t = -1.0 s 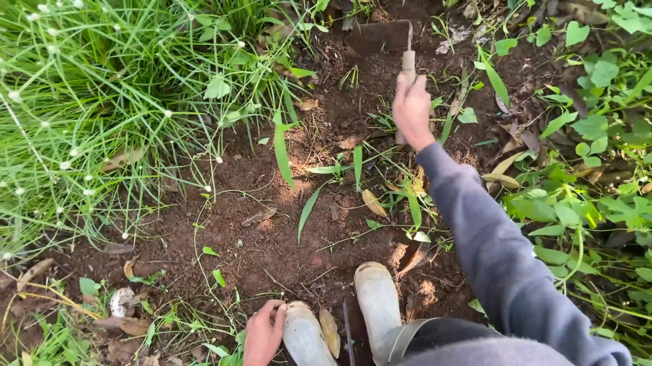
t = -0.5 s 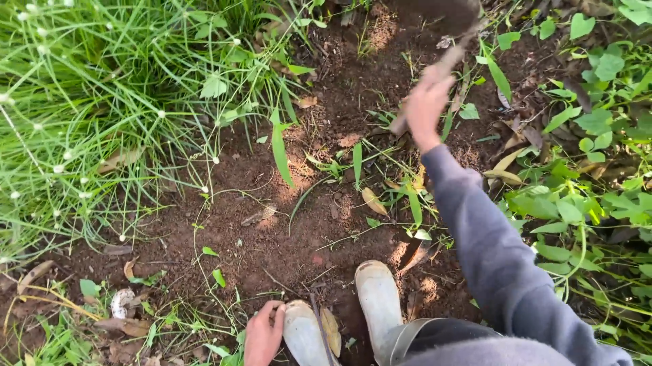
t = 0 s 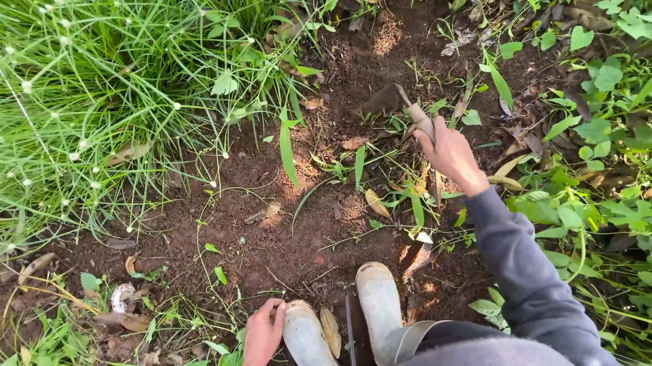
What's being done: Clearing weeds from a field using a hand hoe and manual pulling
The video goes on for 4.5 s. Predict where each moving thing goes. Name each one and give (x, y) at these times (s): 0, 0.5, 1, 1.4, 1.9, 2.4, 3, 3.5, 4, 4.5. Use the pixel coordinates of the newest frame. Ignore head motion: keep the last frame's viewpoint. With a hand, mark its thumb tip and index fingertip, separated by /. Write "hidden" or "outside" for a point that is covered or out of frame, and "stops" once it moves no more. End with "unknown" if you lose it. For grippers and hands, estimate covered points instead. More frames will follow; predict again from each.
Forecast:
hand hoe with wooden handle: (416, 112) (412, 136) (470, 72) (460, 125) (449, 81) (506, 102) (439, 186) (499, 179) (424, 187) (420, 186)
clump of loose weeds and dry leaves: (402, 183) (402, 183) (402, 183) (402, 183) (402, 183) (402, 183) (399, 193) (373, 211) stops
left hand: (283, 307)/(286, 305) (283, 306)/(286, 301) (284, 306)/(285, 305) (284, 302)/(286, 302) (281, 307)/(283, 308) (284, 304)/(286, 301) (288, 298)/(289, 298) (285, 304)/(288, 303) (296, 296)/(298, 289) (292, 300)/(296, 297)
right hand: (418, 130)/(425, 135) (414, 144)/(413, 158) (465, 79)/(461, 83) (461, 143)/(469, 148) (443, 89)/(438, 103) (495, 121)/(494, 127) (435, 203)/(432, 210) (503, 177)/(499, 174) (418, 206)/(418, 203) (413, 203)/(412, 205)

